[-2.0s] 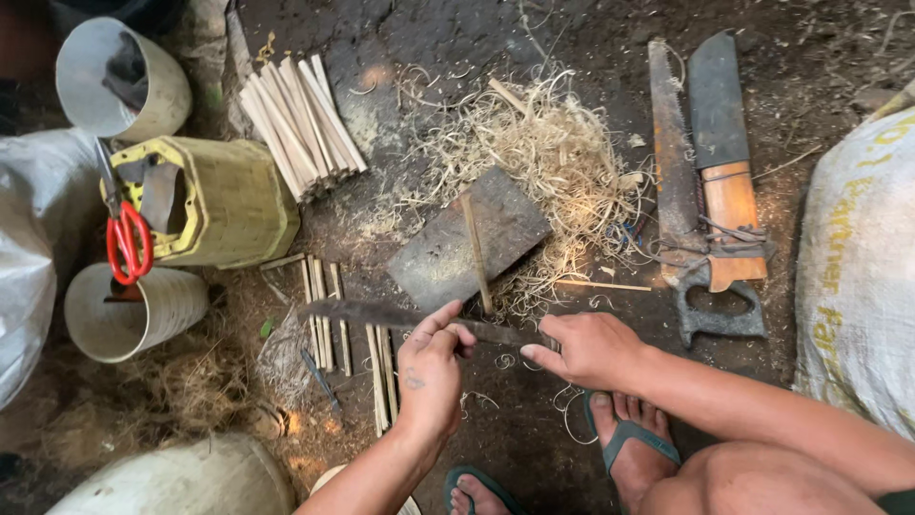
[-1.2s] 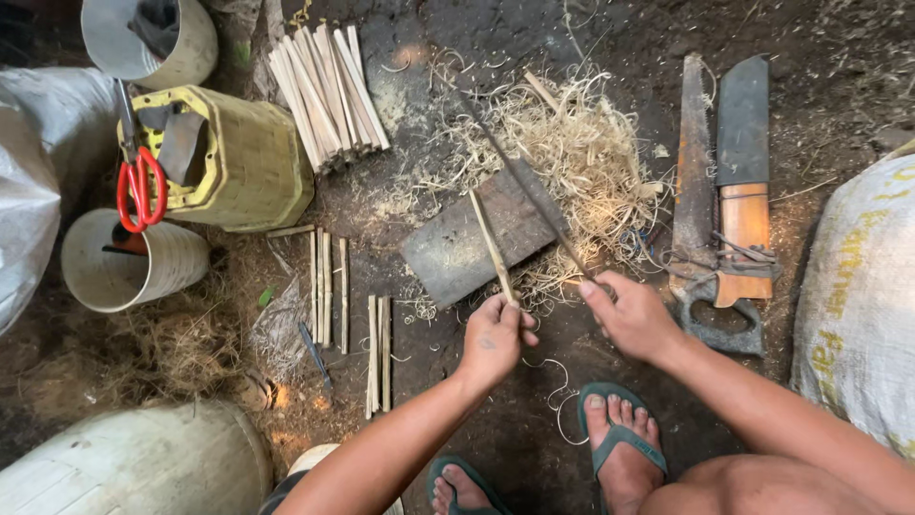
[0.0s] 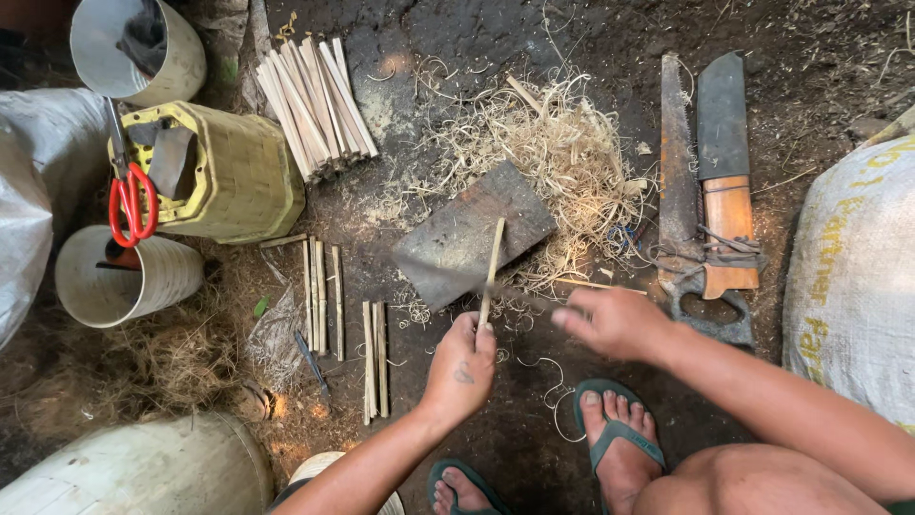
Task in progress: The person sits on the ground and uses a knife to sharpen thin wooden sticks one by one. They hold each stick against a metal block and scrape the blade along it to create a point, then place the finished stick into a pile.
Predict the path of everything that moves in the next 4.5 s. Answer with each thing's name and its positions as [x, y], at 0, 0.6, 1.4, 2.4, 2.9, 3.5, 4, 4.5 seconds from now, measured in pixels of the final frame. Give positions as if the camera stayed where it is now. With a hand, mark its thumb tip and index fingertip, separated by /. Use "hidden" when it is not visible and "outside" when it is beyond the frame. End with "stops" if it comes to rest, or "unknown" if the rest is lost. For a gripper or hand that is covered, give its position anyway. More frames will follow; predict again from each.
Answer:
long machete knife: [479, 283] [461, 282] [467, 253] [517, 227] [529, 221] [464, 262] [474, 255] [479, 259]
left hand: [488, 324]/[489, 326] [486, 317]/[496, 324] [476, 307]/[499, 297] [474, 318]/[497, 296] [489, 309]/[506, 316] [479, 308]/[504, 303] stops
right hand: [561, 316]/[582, 317] [565, 318]/[581, 317] [543, 304]/[559, 306] [565, 278]/[582, 282] [562, 273]/[578, 290] [545, 299]/[572, 310] [549, 293]/[575, 300] [553, 285]/[566, 295]

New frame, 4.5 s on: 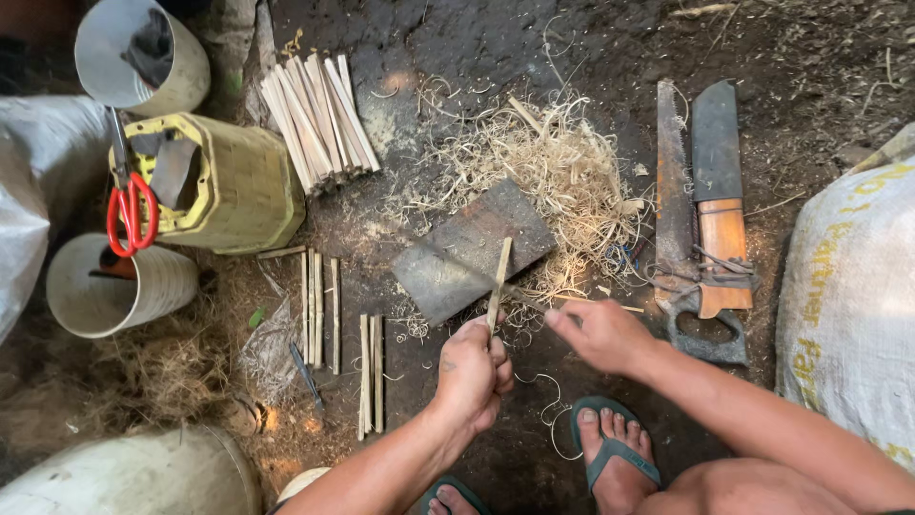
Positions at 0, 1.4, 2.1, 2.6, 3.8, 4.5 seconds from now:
long machete knife: [479, 275] [471, 260] [457, 282] [488, 241] [492, 231] [467, 285]
thin wooden stick: [499, 286] [498, 284] [501, 285] [500, 289] [503, 295] [473, 284]
left hand: [480, 321]/[503, 315] [476, 324]/[500, 318] [483, 328]/[506, 323] [481, 327]/[505, 324] [487, 328]/[511, 326] [459, 357]/[480, 349]
right hand: [554, 303]/[565, 313] [543, 295]/[563, 303] [544, 302]/[565, 307] [545, 280]/[567, 295] [557, 267]/[586, 283] [533, 329]/[561, 333]

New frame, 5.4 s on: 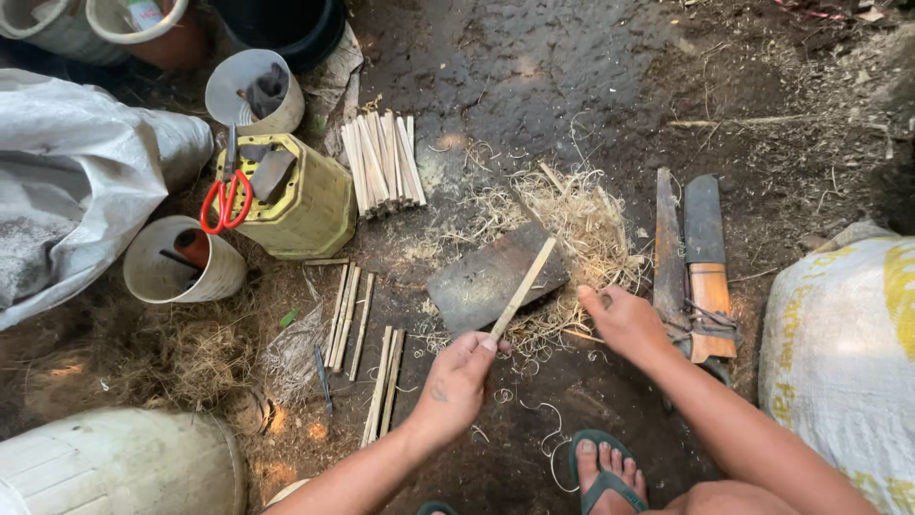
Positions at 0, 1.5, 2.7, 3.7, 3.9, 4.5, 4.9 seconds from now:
long machete knife: [550, 240] [521, 262] [479, 307] [496, 298] [487, 292] [487, 292] [495, 289]
thin wooden stick: [523, 289] [503, 292] [518, 292] [523, 297] stops
left hand: [493, 341]/[507, 351] [500, 336]/[510, 333] [512, 328]/[517, 345] [523, 328]/[525, 333] [518, 325]/[523, 326] stops
right hand: [586, 288]/[608, 297] [580, 334]/[592, 313] [554, 333]/[570, 340] [565, 329]/[576, 345] [560, 332]/[575, 346] [560, 338]/[585, 351] [559, 331]/[583, 345]

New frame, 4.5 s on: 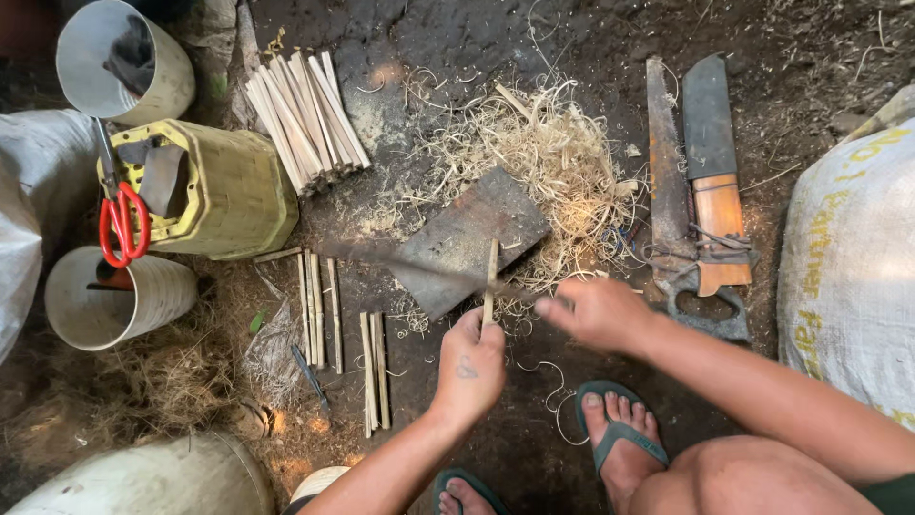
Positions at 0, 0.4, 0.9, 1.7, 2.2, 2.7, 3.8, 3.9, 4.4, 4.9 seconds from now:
long machete knife: [450, 276] [458, 273] [455, 280] [482, 258] [478, 242] [468, 251] [480, 241] [473, 220] [484, 228] [489, 239]
thin wooden stick: [490, 285] [487, 287] [489, 282] [491, 279] [500, 262] [497, 256] [500, 263] stops
left hand: [489, 325]/[500, 321] [484, 325]/[496, 321] [489, 323]/[500, 319] [490, 322]/[499, 312] [491, 305]/[500, 290] [496, 300]/[504, 286] [495, 306]/[508, 298] [492, 306]/[504, 293] stops
right hand: [540, 316]/[571, 320] [537, 310]/[568, 314] [545, 310]/[568, 320] [553, 291]/[573, 301] [553, 289]/[576, 306] [551, 278]/[567, 290] [546, 281]/[568, 294] [544, 267]/[574, 282] stops

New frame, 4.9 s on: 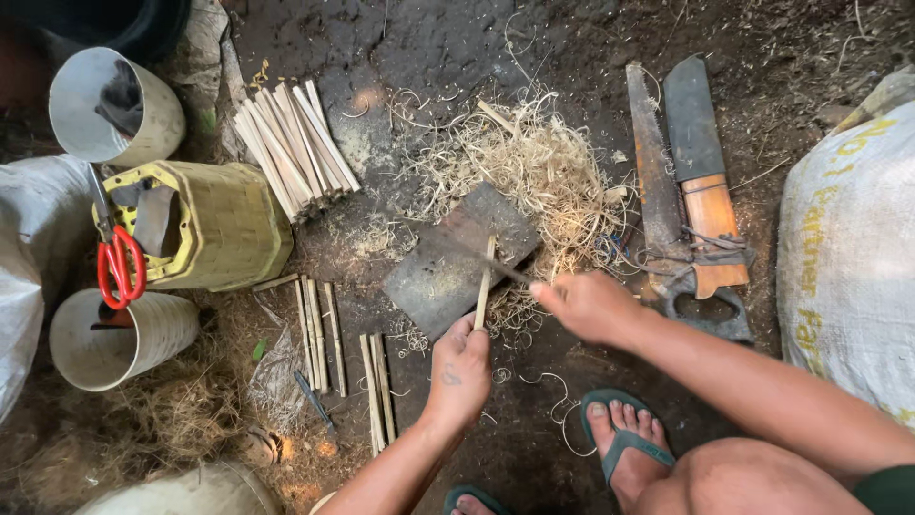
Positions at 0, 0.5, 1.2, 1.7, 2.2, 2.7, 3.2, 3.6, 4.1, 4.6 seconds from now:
long machete knife: [479, 257] [477, 254] [483, 225] [516, 182] [478, 276] [478, 276] [478, 276] [471, 282] [501, 230] [450, 323]
thin wooden stick: [485, 283] [483, 277] [495, 306] [545, 335] [494, 296] [541, 346] [371, 402] stops
thin wooden stick: [336, 339] [336, 339] [336, 339] [336, 339] [336, 339] [336, 339] [336, 339] [336, 339] [434, 291] [480, 280]
left hand: [480, 329]/[492, 315] [478, 329]/[492, 316] [498, 350]/[488, 301] [522, 424]/[529, 375] [494, 384]/[497, 354] [511, 427]/[516, 425] [373, 438]/[362, 440] [339, 401]/[327, 406] [425, 366]/[435, 368] [465, 349]/[471, 353]
right hand: [537, 284]/[563, 300] [540, 285]/[565, 294] [555, 308]/[569, 295] [563, 255]/[579, 250] [530, 299]/[502, 298] [585, 221]/[569, 240] [577, 253]/[573, 247] [543, 323]/[559, 285] [573, 298]/[590, 278] [539, 355]/[556, 345]

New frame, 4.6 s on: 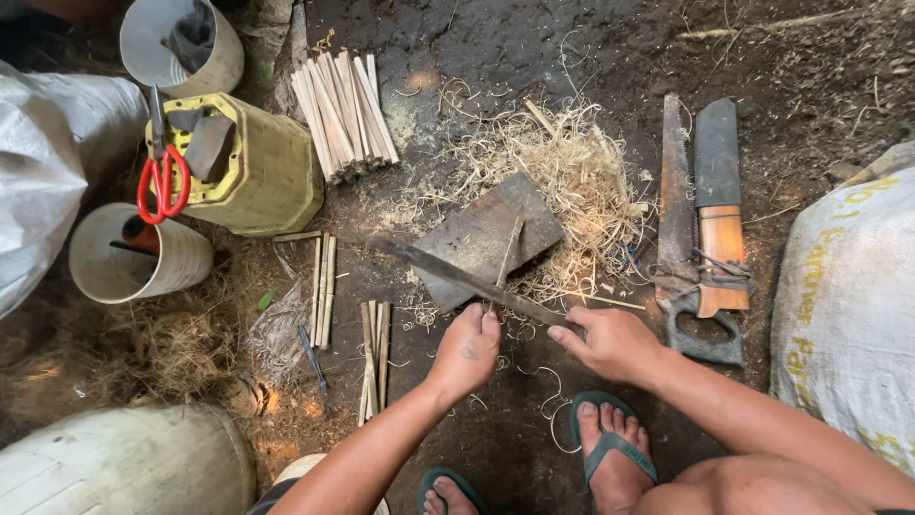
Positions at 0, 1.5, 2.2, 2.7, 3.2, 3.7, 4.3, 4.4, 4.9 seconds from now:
long machete knife: [479, 286] [510, 243] [522, 227] [493, 246] [483, 255] [502, 239] [520, 226] [517, 222] [472, 269]
left hand: [489, 312]/[492, 320] [495, 300]/[518, 300] [490, 301]/[513, 301] [497, 297]/[516, 290] [494, 289]/[516, 288] [494, 290]/[516, 287] [492, 297]/[512, 295] [494, 295]/[513, 294] [498, 307]/[504, 306]
right hand: [557, 332]/[572, 329] [573, 304]/[589, 316] [571, 269]/[590, 294] [553, 286]/[579, 302] [556, 284]/[575, 295] [555, 283]/[577, 293] [565, 279]/[589, 295] [566, 270]/[587, 285] [550, 304]/[575, 309]

